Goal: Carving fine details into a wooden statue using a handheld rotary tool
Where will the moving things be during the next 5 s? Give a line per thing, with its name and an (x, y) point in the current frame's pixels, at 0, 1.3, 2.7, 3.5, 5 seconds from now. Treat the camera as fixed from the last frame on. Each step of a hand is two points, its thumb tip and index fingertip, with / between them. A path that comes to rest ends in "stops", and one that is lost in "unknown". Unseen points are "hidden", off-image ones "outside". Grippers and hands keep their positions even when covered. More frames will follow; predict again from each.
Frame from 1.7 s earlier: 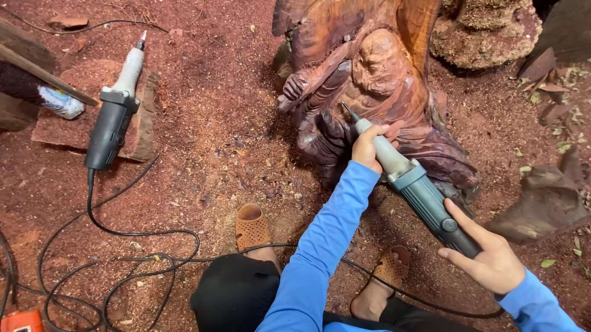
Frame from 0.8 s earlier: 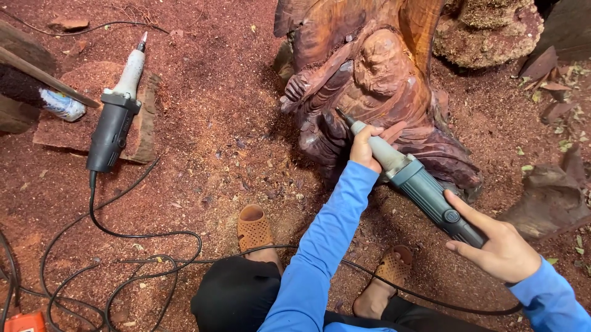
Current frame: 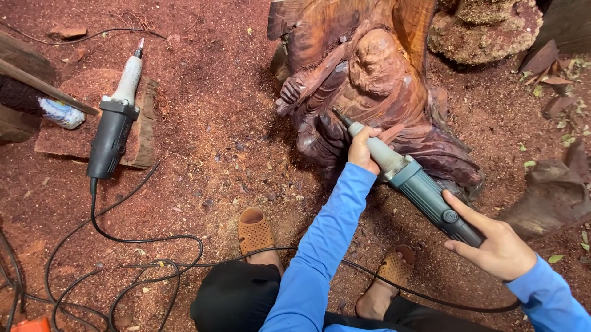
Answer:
teal and grey rotary tool: (410, 178) (421, 177) (423, 183) (418, 186) (421, 190)
left hand: (375, 132)/(375, 133) (382, 134)/(388, 128) (387, 135)/(397, 127) (384, 140)/(388, 139) (389, 142)/(395, 135)
right hand: (451, 250)/(446, 193) (465, 249)/(457, 193) (462, 256)/(460, 199) (455, 257)/(453, 203) (454, 260)/(454, 207)

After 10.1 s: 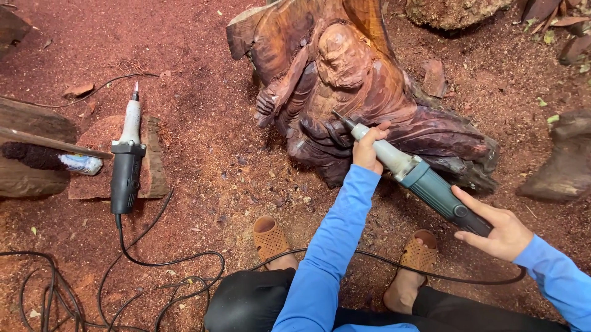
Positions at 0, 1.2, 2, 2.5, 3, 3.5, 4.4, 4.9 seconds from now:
teal and grey rotary tool: (419, 177) (420, 178) (417, 181) (404, 202) (399, 208) (408, 208) (447, 175) (443, 172)
left hand: (381, 136)/(384, 126) (383, 134)/(386, 124) (383, 137)/(384, 128) (375, 162)/(376, 158) (367, 171)/(368, 175) (374, 171)/(374, 175) (427, 112)/(427, 111) (421, 113)/(425, 114)
right hand: (463, 240)/(456, 190) (460, 241)/(455, 191) (454, 242)/(456, 186) (428, 247)/(424, 201) (431, 250)/(423, 207) (440, 251)/(431, 207) (467, 250)/(480, 198) (468, 247)/(477, 195)

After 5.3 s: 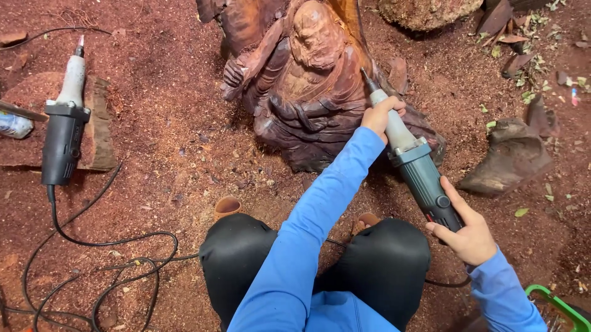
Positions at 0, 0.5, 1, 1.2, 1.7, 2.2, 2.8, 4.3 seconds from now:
left hand: (397, 103)/(399, 104) (399, 105)/(401, 105) (399, 108)/(401, 107) (398, 109)/(401, 108) (397, 112)/(399, 107) (393, 119)/(400, 108) (401, 102)/(401, 98) (403, 101)/(404, 101)
right hand: (432, 231)/(442, 180) (447, 235)/(453, 179) (450, 236)/(454, 181) (450, 236)/(455, 181) (446, 237)/(452, 182) (453, 239)/(456, 184) (438, 230)/(451, 180) (441, 230)/(451, 177)

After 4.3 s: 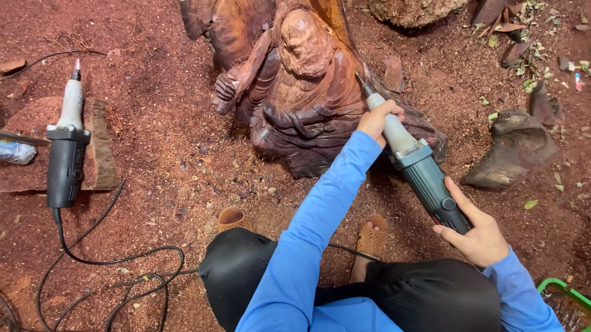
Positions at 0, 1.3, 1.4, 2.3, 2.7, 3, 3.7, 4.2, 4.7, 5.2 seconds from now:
left hand: (395, 108)/(396, 107) (393, 111)/(395, 109) (394, 113)/(397, 110) (394, 119)/(399, 111) (391, 124)/(395, 113) (391, 125)/(395, 115) (395, 110)/(397, 108) stops
right hand: (440, 235)/(447, 182) (442, 239)/(448, 185) (441, 240)/(448, 186) (446, 244)/(450, 189) (446, 246)/(449, 190) (445, 248)/(448, 193) (443, 238)/(451, 185) (448, 240)/(454, 184) stops

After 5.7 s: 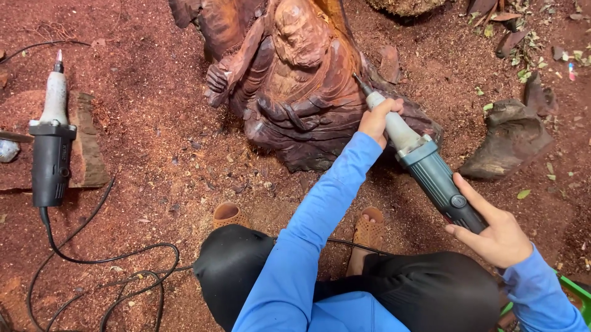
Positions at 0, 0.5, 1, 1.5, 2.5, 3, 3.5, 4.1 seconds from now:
teal and grey rotary tool: (421, 159) (420, 158) (419, 155) (418, 156) (417, 164) (417, 172) (408, 176) (402, 176)
left hand: (394, 105)/(398, 102) (393, 104)/(397, 101) (393, 102)/(396, 101) (393, 102)/(396, 101) (389, 115)/(391, 106) (393, 122)/(394, 115) (383, 131)/(395, 117) (379, 135)/(380, 132)
right hand: (453, 234)/(456, 177) (453, 233)/(455, 176) (448, 230)/(453, 174) (446, 229)/(451, 174) (451, 238)/(451, 182) (444, 243)/(448, 192) (438, 240)/(439, 195) (426, 231)/(428, 194)

